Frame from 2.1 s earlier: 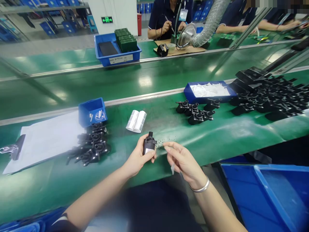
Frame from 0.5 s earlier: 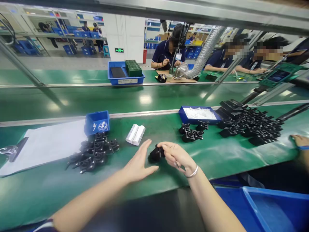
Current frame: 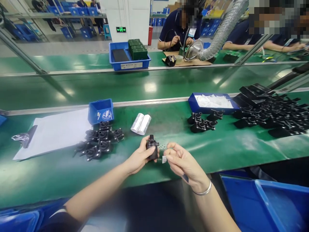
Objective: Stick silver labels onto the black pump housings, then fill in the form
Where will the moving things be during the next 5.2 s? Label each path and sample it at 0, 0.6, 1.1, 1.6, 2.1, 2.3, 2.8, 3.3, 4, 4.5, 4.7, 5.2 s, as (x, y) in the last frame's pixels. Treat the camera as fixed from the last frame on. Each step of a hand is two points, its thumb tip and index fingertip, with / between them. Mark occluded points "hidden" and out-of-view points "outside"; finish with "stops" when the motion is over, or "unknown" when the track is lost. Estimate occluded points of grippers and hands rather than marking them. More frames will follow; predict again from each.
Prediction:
black pump housing: (152, 148) (155, 148) (155, 148) (155, 148) (153, 147) (148, 146) (135, 144) (124, 138) stops
black pump housing: (198, 126) (198, 126) (198, 126) (198, 126) (198, 126) (198, 126) (198, 126) (186, 135) (157, 150) (151, 150) (148, 149) (149, 150)
small silver label: (164, 159) (156, 155) (156, 155) (156, 154) (156, 154) (147, 151) hidden hidden hidden hidden hidden hidden
small silver label: (185, 178) (174, 171) (174, 171) (173, 171) (171, 171) (180, 167) (206, 153) (201, 150) (187, 158) (180, 161) (174, 159) (163, 156)
left hand: (156, 146)/(154, 137) (154, 144)/(155, 140) (155, 144)/(155, 140) (155, 146)/(155, 141) (158, 150)/(154, 140) (158, 153)/(152, 141) (143, 149)/(138, 138) (130, 146)/(128, 133) (163, 154)/(162, 144) (163, 157)/(161, 144) (164, 159)/(157, 147) (162, 156)/(155, 147)
right hand: (168, 155)/(168, 148) (159, 152)/(164, 151) (158, 152)/(164, 151) (158, 151)/(164, 150) (163, 149)/(167, 147) (173, 145)/(176, 144) (204, 132)/(207, 127) (193, 130)/(192, 131) (189, 147)/(186, 140) (183, 158)/(182, 146) (182, 157)/(182, 148) (168, 152)/(168, 148)

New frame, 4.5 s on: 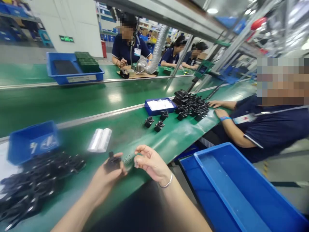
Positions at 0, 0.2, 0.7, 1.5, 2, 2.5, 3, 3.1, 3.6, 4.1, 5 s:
black pump housing: (113, 164) (109, 165) (110, 165) (100, 171) (104, 167) (108, 164) (108, 163) (107, 163) (110, 161) (114, 159) (114, 159)
sheet of silver labels: (99, 140) (99, 140) (99, 140) (118, 137) (207, 122) (178, 123) stops
small silver label: (137, 164) (132, 164) (122, 166) hidden hidden (122, 166) (119, 162) (118, 162) (119, 162) (113, 165) (115, 164)
left hand: (121, 167)/(121, 155) (122, 169)/(116, 159) (122, 166)/(114, 160) (116, 172)/(110, 164) unknown
right hand: (138, 160)/(138, 150) (137, 160)/(138, 152) (125, 160)/(126, 156) (121, 142)/(129, 117) (206, 120)/(215, 123) (195, 129)/(199, 128) (120, 163)/(121, 164) (121, 161)/(123, 163) (122, 160)/(124, 165) (116, 162)/(120, 168) (118, 161)/(123, 168)

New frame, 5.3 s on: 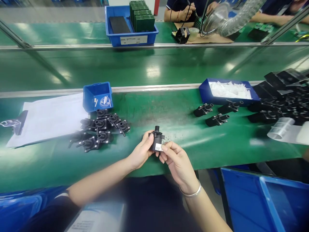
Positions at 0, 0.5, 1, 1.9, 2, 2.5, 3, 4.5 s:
black pump housing: (156, 139) (157, 140) (157, 140) (154, 138) (151, 138) (154, 140) (105, 167) hidden
small silver label: (159, 147) (158, 147) (158, 148) (152, 145) (149, 144) (151, 147) hidden hidden
bunch of black pump housings: (93, 137) (93, 137) (93, 137) (93, 137) (93, 137) (93, 137) (93, 137) (194, 158)
left hand: (152, 134)/(158, 133) (154, 135)/(158, 134) (156, 137)/(158, 134) (163, 145)/(156, 133) (163, 146)/(154, 135) (165, 150)/(157, 138) (108, 164)/(102, 158) (190, 177)/(211, 154)
right hand: (163, 145)/(166, 154) (162, 146)/(166, 153) (163, 146)/(166, 154) (173, 143)/(174, 146) (173, 144)/(174, 148) (173, 144)/(173, 142) (128, 149)/(118, 119) (207, 179)/(213, 152)

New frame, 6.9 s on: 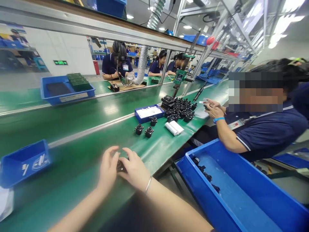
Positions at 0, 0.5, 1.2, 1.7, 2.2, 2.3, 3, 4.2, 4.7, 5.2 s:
sheet of silver labels: (174, 128) (174, 128) (174, 128) (176, 133) (140, 159) (136, 159) (127, 166) (134, 155) (128, 178) (121, 178)
small bunch of black pump housings: (120, 166) (180, 146) (208, 178) (228, 201) stops
left hand: (117, 154)/(118, 149) (134, 151)/(135, 147) (141, 157)/(142, 154) (142, 158)/(142, 154) (137, 152)/(134, 144) (133, 152)/(131, 145) (115, 158)/(116, 158) (128, 154)/(129, 156) (129, 156)/(130, 158) (113, 168)/(114, 166)
right hand: (118, 174)/(118, 160) (176, 150)/(178, 143) (186, 144)/(188, 136) (177, 135)/(178, 132) (144, 153)/(146, 139) (141, 153)/(143, 139) (135, 156)/(136, 157) (141, 146)/(142, 143) (128, 163)/(128, 156) (128, 159)/(131, 159)

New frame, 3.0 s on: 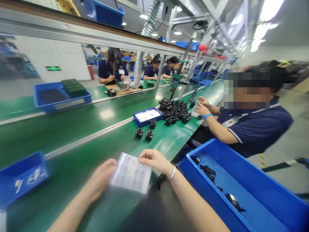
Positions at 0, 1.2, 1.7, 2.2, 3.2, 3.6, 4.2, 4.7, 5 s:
sheet of silver labels: (131, 173) (137, 160) (133, 186) (126, 186) (128, 185) (127, 185) (129, 185) (127, 182) (125, 161)
left hand: (119, 165)/(119, 165) (131, 160)/(132, 162) (133, 162)/(134, 164) (118, 176)/(117, 174) (107, 184)/(115, 178) (126, 171)/(123, 175) (125, 172)/(123, 176) (125, 168)/(124, 172) (122, 159)/(122, 160)
right hand: (139, 162)/(140, 163) (144, 151)/(145, 148) (132, 169)/(131, 162) (132, 165)/(134, 165) (131, 171)/(135, 172) (127, 172)/(130, 172) (125, 173)/(131, 174) (127, 166)/(127, 164) (127, 164)/(125, 158)

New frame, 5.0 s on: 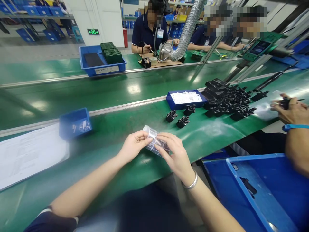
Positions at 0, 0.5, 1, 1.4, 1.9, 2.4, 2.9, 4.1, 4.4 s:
sheet of silver labels: (156, 142) (161, 150) (165, 155) (167, 156) (171, 155) (171, 153) (169, 153) (165, 151) (167, 148)
left hand: (154, 140)/(152, 139) (157, 146)/(157, 139) (164, 147)/(159, 147) (165, 145)/(161, 149) (170, 147)/(165, 148) (169, 145)/(166, 146) (168, 143)/(162, 147) (164, 142)/(160, 146) (164, 142)/(163, 143)
right hand: (159, 146)/(157, 139) (165, 149)/(165, 147) (168, 149)/(170, 152) (171, 148)/(171, 150) (175, 150)/(176, 154) (177, 147)/(177, 149) (179, 143)/(179, 150) (175, 144)/(177, 138) (178, 150)/(179, 145)

